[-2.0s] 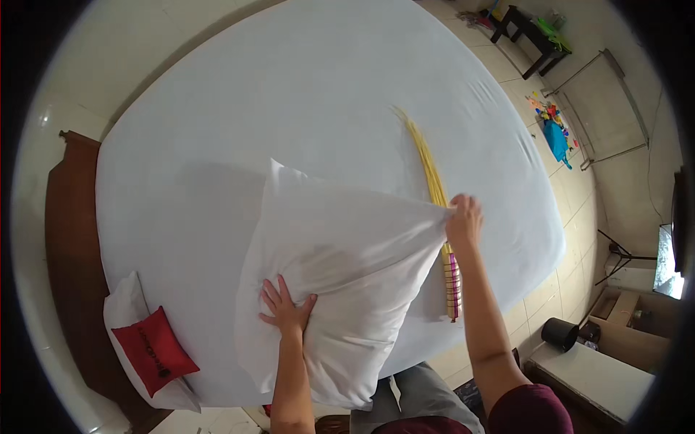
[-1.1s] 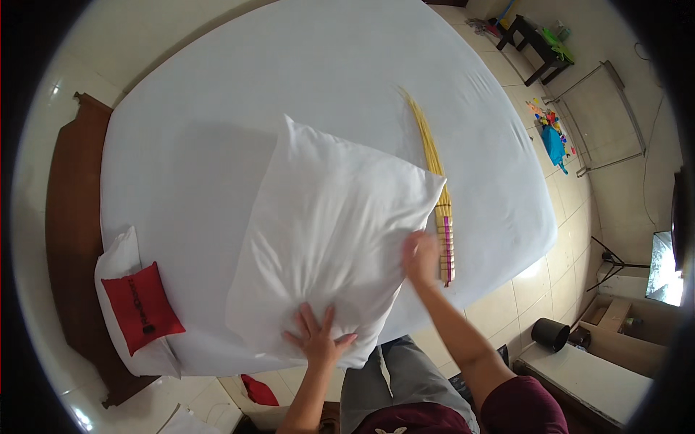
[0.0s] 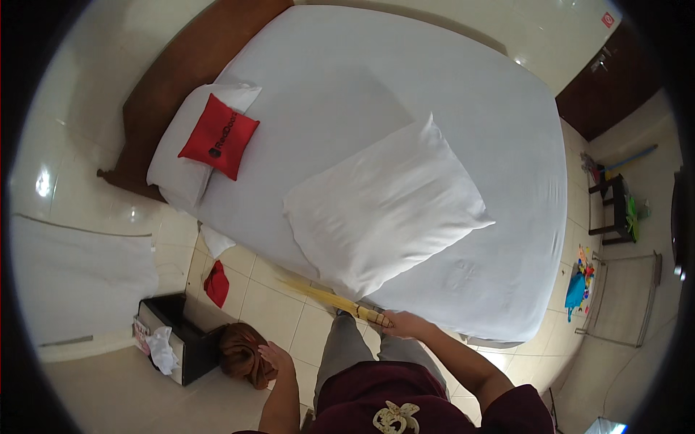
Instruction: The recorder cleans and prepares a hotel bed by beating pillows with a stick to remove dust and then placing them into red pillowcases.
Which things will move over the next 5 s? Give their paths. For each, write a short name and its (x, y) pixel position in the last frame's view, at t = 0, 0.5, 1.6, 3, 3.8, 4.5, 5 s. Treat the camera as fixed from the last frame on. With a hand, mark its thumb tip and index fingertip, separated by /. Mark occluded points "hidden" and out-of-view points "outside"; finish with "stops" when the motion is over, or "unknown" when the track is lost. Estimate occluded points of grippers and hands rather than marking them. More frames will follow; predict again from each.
large white pillow: (386, 212) (386, 212) (386, 212) (392, 207) (421, 215) (513, 286) (520, 296)
yellow stick broom: (345, 305) (346, 248) (392, 192) (517, 233) (433, 245) (562, 343) (516, 322)
right hand: (384, 330)/(387, 316) (387, 309)/(392, 296) (441, 234)/(434, 210) (452, 282)/(474, 282) (418, 314)/(435, 308) (497, 381)/(516, 385) (471, 377)/(492, 377)

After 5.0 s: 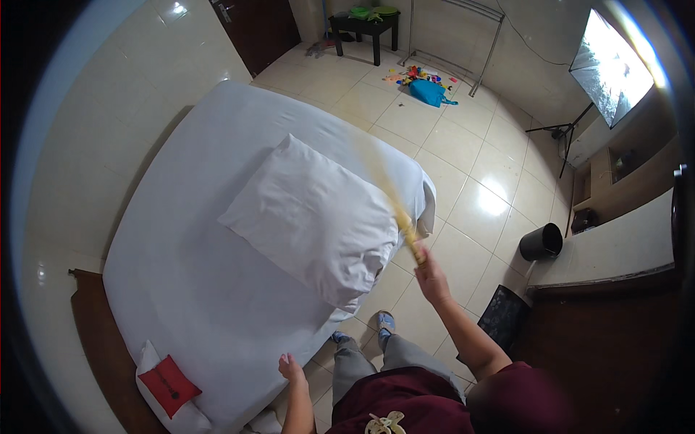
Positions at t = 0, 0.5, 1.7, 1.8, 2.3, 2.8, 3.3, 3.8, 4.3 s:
large white pillow: (315, 219) (315, 219) (315, 219) (315, 219) (315, 219) (308, 211) (311, 201) (337, 40) (349, 206)
yellow stick broom: (391, 195) (409, 224) (341, 210) (354, 272) (319, 298) (421, 177) (440, 245) (483, 175) (474, 164)
left hand: (288, 353)/(283, 355) (299, 368)/(302, 371) (317, 377)/(320, 380) (326, 365)/(328, 367) (279, 326)/(276, 326) (253, 231)/(258, 240) (241, 181)/(252, 182) (270, 11)/(260, 21) (273, 291)/(265, 270)
right hand: (417, 272)/(427, 247) (419, 283)/(427, 264) (388, 289)/(394, 277) (412, 309)/(411, 300) (393, 310)/(398, 299) (430, 264)/(440, 255) (439, 295)/(447, 295) (464, 232)/(466, 238) (454, 261)/(461, 255)

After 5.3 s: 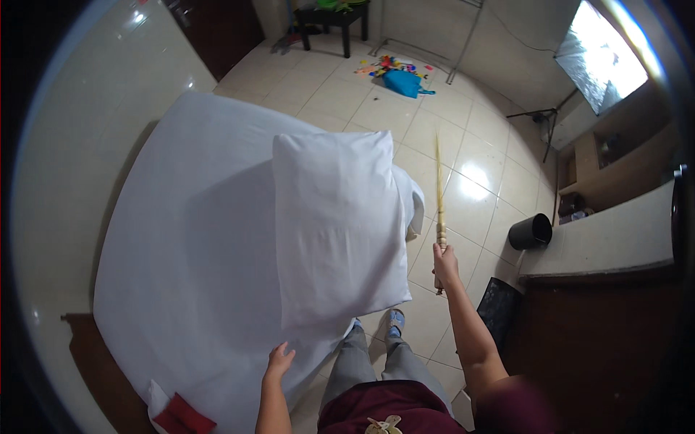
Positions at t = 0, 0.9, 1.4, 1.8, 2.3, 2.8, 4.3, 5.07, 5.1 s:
large white pillow: (339, 228) (339, 228) (339, 228) (339, 228) (332, 227) (339, 222) (363, 33) outside outside
yellow stick broom: (440, 212) (373, 253) (376, 282) (294, 215) (338, 158) (417, 150) (397, 41) (315, 40) (320, 35)
left hand: (295, 351)/(285, 342) (327, 381)/(330, 385) (338, 317)/(317, 306) (343, 287)/(316, 281) (323, 302)/(297, 322) (307, 313)/(317, 310) (343, 3)/(307, 15) outside outside
right hand: (433, 250)/(439, 256) (449, 320)/(450, 307) (445, 310)/(451, 299) (390, 238)/(393, 217) (407, 167)/(410, 158) (448, 181)/(457, 181) (436, 64)/(442, 67) (382, 34)/(375, 33) (382, 36)/(374, 35)

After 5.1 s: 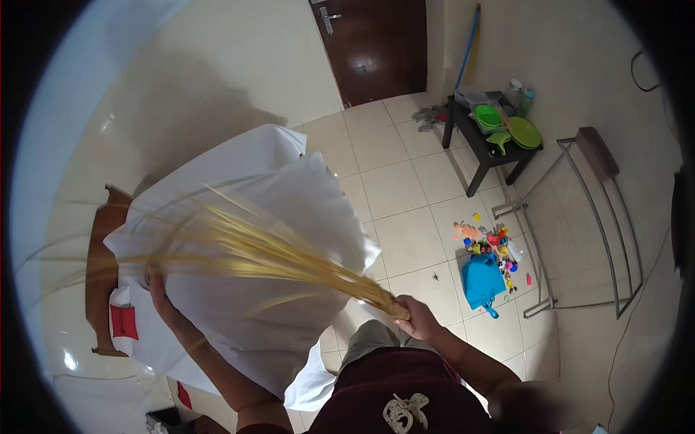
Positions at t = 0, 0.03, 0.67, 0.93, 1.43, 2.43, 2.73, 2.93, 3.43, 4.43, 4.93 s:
large white pillow: (255, 277) (255, 260) (253, 141) (244, 106) (267, 85) (213, 78) (203, 84) (202, 89) (191, 106) (133, 152) (119, 178)
yellow stick broom: (304, 266) (328, 254) (332, 185) (324, 110) (349, 101) (282, 92) (216, 113) (252, 106) (204, 130) (156, 165) (117, 189)
left hand: (154, 266)/(166, 250) (151, 262)/(163, 243) (179, 137)/(186, 140) (204, 99)/(207, 108) (221, 77)/(220, 92) (184, 74)/(179, 86) (180, 77)/(176, 89) (184, 80)/(177, 92) (170, 96)/(170, 109) (119, 144)/(121, 156) (104, 176)/(106, 185)
right hand: (401, 312)/(405, 297) (397, 316)/(399, 300) (371, 228)/(376, 226) (353, 142)/(361, 145) (370, 107)/(379, 108) (307, 90)/(311, 91) (256, 95)/(252, 96) (266, 97)/(271, 97) (222, 113)/(223, 115) (169, 152)/(171, 152) (138, 173)/(139, 173)

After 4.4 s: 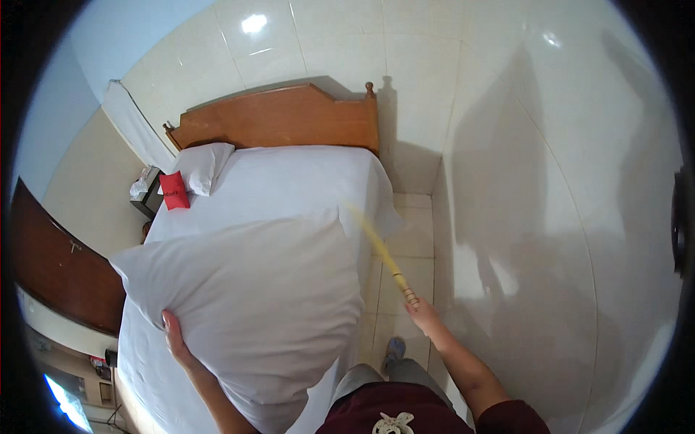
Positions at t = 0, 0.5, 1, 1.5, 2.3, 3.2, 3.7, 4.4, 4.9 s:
large white pillow: (248, 309) (293, 176) (310, 154) (305, 151) (309, 176) (309, 178) (312, 180) (302, 163) (302, 163)
yellow stick broom: (386, 257) (353, 125) (337, 126) (275, 188) (316, 234) (335, 243) (332, 239) (287, 169) (359, 182)
left hand: (161, 310)/(178, 293) (230, 146)/(239, 151) (257, 125)/(240, 130) (324, 179)/(321, 183) (352, 214)/(351, 220) (354, 219)/(354, 225) (362, 215)/(359, 223) (328, 182)/(323, 197) (359, 278)/(364, 288)
right hand: (406, 305)/(414, 303) (383, 190)/(390, 186) (375, 162)/(382, 160) (346, 153)/(345, 155) (366, 140)/(371, 142) (356, 146)/(354, 143) (359, 148)/(359, 147) (340, 160)/(328, 159) (383, 143)/(376, 147)

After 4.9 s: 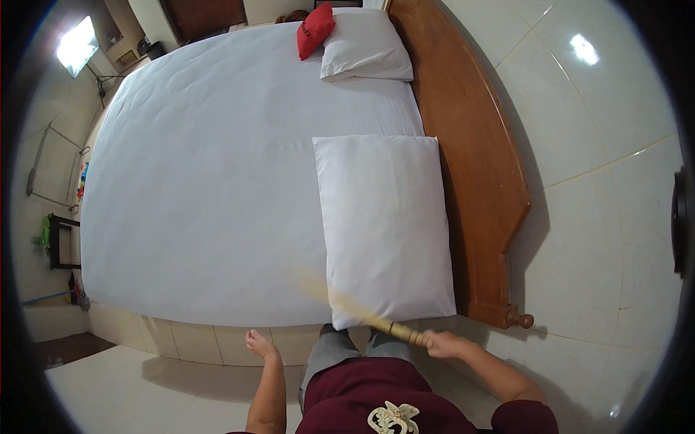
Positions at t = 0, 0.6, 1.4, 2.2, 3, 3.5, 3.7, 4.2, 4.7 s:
large white pillow: (383, 228) (387, 224) (390, 145) (378, 155) (378, 162) stops
yellow stick broom: (369, 318) (432, 166) (453, 100) (436, 164) (430, 152) (393, 257) (370, 302) (331, 241) (283, 199)
left hand: (252, 331)/(249, 333) (331, 235)/(326, 238) (321, 145)/(309, 153) (325, 241)/(328, 251) (314, 250)/(314, 253) (305, 286)/(306, 288) (258, 321)/(260, 322) (263, 401)/(264, 402) (271, 414)/(276, 412)
right hand: (429, 346)/(427, 331) (439, 233)/(444, 225) (456, 156)/(459, 150) (450, 227)/(453, 221) (441, 226)/(455, 220) (435, 304)/(439, 296) (427, 318)/(425, 308) (367, 283)/(370, 275) (288, 232)/(293, 231)

